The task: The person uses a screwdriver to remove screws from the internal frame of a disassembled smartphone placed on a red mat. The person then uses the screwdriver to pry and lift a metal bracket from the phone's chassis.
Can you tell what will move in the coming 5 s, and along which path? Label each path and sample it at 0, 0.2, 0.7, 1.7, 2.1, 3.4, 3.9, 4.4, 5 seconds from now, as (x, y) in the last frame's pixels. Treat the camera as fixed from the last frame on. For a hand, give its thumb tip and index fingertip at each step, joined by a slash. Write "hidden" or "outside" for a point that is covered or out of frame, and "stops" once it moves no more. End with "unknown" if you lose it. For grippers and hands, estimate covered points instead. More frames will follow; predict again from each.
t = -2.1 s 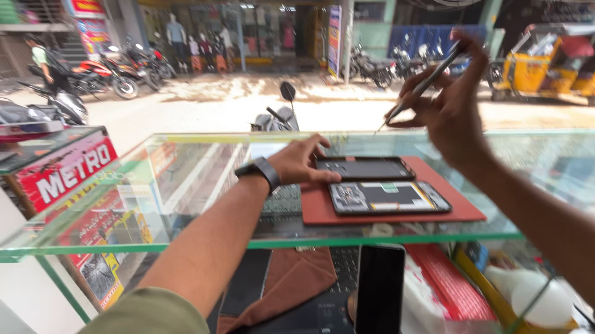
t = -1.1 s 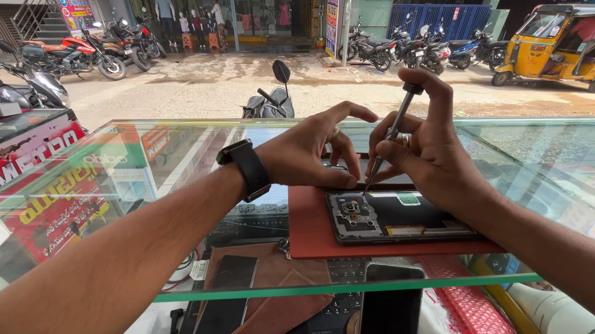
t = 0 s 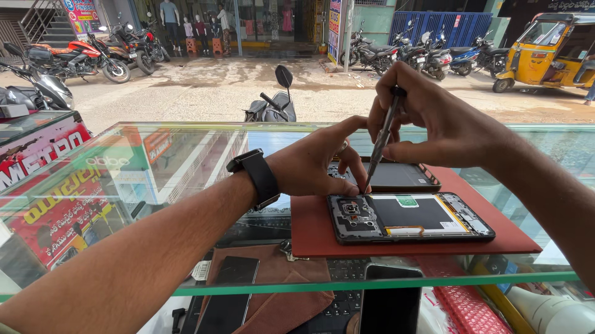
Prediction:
silver precision screwdriver: (383, 137) (386, 140) (385, 140) (406, 101) (400, 104) (388, 150) (387, 151) (393, 153) (395, 153)
left hand: (355, 194)/(382, 124) (355, 194)/(382, 128) (357, 194)/(379, 120) (357, 173)/(366, 110) (351, 157)/(360, 103) (363, 195)/(383, 133) (363, 201)/(385, 131) (366, 203)/(388, 131) (367, 201)/(390, 133)
right hand: (372, 142)/(387, 107) (373, 147)/(392, 107) (375, 144)/(393, 110) (398, 102)/(427, 61) (398, 107)/(422, 63) (376, 152)/(390, 113) (377, 157)/(390, 114) (397, 156)/(402, 121) (389, 159)/(405, 121)

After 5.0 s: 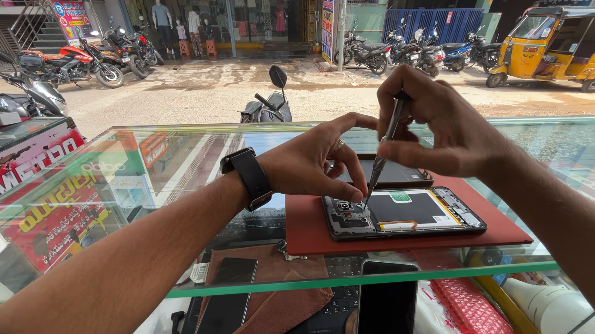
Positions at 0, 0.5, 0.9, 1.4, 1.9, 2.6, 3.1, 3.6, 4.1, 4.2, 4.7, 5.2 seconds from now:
silver precision screwdriver: (385, 148) (391, 136) (405, 99) (389, 137) (388, 158) (389, 161) (385, 159) (386, 159) (387, 158) (386, 157) (394, 130) (407, 100)
left hand: (359, 197)/(380, 129) (360, 201)/(381, 128) (354, 172)/(361, 110) (352, 165)/(357, 111) (355, 166)/(359, 118) (355, 167)/(360, 122) (356, 166)/(360, 129) (356, 166)/(359, 136) (358, 171)/(362, 145) (359, 174)/(364, 145) (364, 202)/(386, 134) (360, 175)/(368, 117)
right hand: (379, 155)/(393, 116) (385, 141)/(394, 105) (395, 98)/(420, 69) (380, 136)/(393, 98) (388, 155)/(386, 116) (366, 163)/(389, 123) (393, 168)/(395, 126) (402, 164)/(395, 123) (382, 167)/(390, 124) (385, 168)/(391, 124) (387, 138)/(399, 98) (397, 102)/(417, 65)

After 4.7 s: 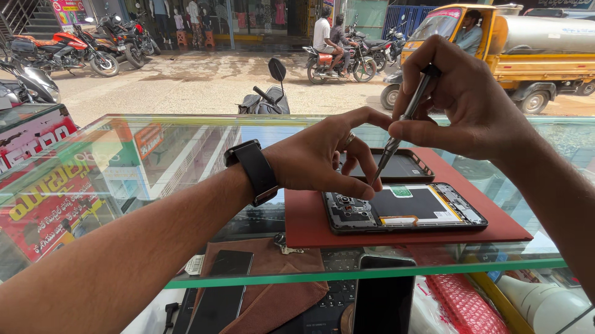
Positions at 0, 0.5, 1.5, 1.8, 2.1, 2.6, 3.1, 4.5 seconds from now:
silver precision screwdriver: (403, 124) (418, 95) (385, 143) (383, 145) (384, 145) (367, 146) (366, 142) (373, 139)
left hand: (370, 198)/(395, 129) (366, 171)/(375, 111) (359, 142)/(358, 91) (359, 143)/(358, 91) (359, 143)/(359, 92) (356, 143)/(357, 93) (361, 144)/(360, 100) (341, 162)/(375, 120)
right hand: (396, 133)/(411, 91) (407, 96)/(430, 57) (381, 147)/(390, 105) (383, 147)/(389, 104) (377, 148)/(390, 108) (356, 158)/(368, 115) (356, 147)/(359, 109) (370, 150)/(377, 106)

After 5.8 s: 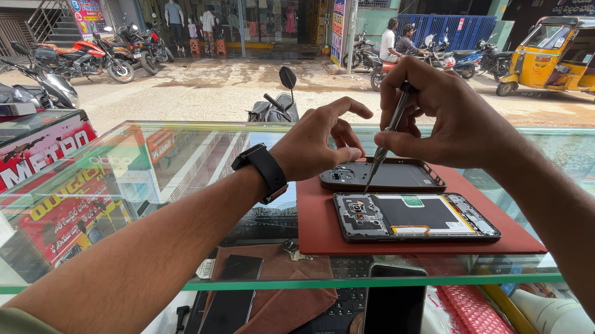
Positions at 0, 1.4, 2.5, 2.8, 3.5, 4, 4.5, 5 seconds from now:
silver precision screwdriver: (388, 136) (384, 150) (384, 157) (380, 155) (353, 148) (349, 176) (417, 179) (402, 177)
left hand: (359, 155)/(369, 116) (360, 156)/(369, 127) (368, 166)/(373, 141) (365, 169)/(375, 145) (327, 182)/(338, 132) (323, 215)/(334, 152) (405, 208)/(412, 152) (387, 224)/(402, 158)
right hand: (381, 141)/(391, 107) (377, 146)/(389, 120) (375, 153)/(385, 128) (367, 150)/(380, 125) (347, 148)/(347, 117) (337, 173)/(339, 140) (413, 184)/(418, 150) (401, 179)/(407, 143)

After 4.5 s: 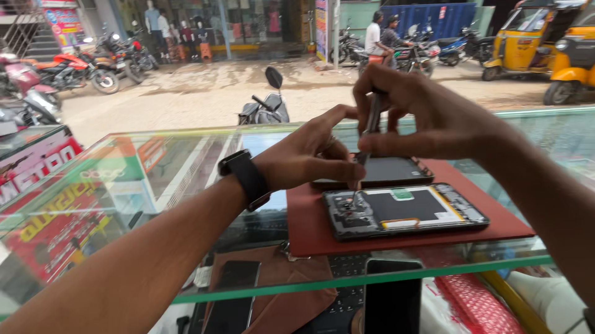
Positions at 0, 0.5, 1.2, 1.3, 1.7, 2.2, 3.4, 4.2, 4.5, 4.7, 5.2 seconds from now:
silver precision screwdriver: (366, 145) (352, 145) (361, 110) (362, 110) (337, 144) (334, 147) (331, 147) (333, 143) (352, 107) (359, 91) (331, 153)
left hand: (356, 177)/(363, 120) (340, 196)/(353, 127) (331, 165)/(336, 110) (329, 161)/(336, 109) (325, 169)/(331, 140) (324, 169)/(332, 142) (318, 175)/(331, 137) (317, 185)/(337, 128) (326, 178)/(334, 122) (330, 162)/(332, 109) (325, 164)/(328, 118)
right hand: (362, 150)/(364, 114) (352, 147)/(353, 108) (356, 110)/(370, 71) (356, 110)/(369, 71) (335, 148)/(339, 106) (330, 151)/(336, 110) (324, 151)/(329, 114) (331, 147)/(335, 108) (347, 114)/(358, 75) (350, 97)/(366, 56) (330, 156)/(328, 115)

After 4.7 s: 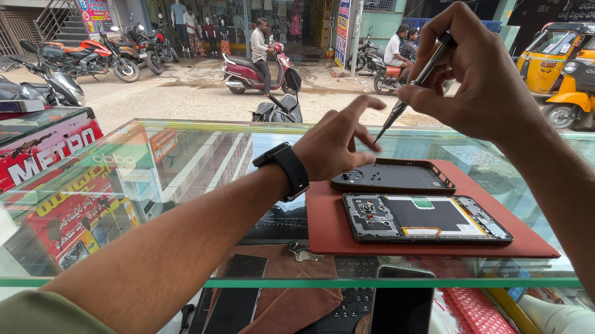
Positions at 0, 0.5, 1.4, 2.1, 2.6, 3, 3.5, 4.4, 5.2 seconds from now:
silver precision screwdriver: (413, 87) (379, 145) (371, 151) (372, 151) (369, 150) (373, 150) (370, 149) (382, 133) (396, 114)
left hand: (370, 158)/(379, 105) (366, 158)/(375, 114) (363, 159)/(374, 110) (364, 159)/(377, 121) (362, 160)/(372, 125) (357, 169)/(382, 132) (344, 184)/(372, 142) (353, 194)/(378, 139) (377, 168)/(388, 120)
right hand: (403, 93)/(426, 52) (377, 148)/(381, 107) (367, 154)/(374, 116) (366, 158)/(374, 117) (361, 153)/(373, 118) (363, 149)/(377, 118) (363, 153)/(372, 116) (377, 139)/(390, 102) (383, 118)/(396, 87)

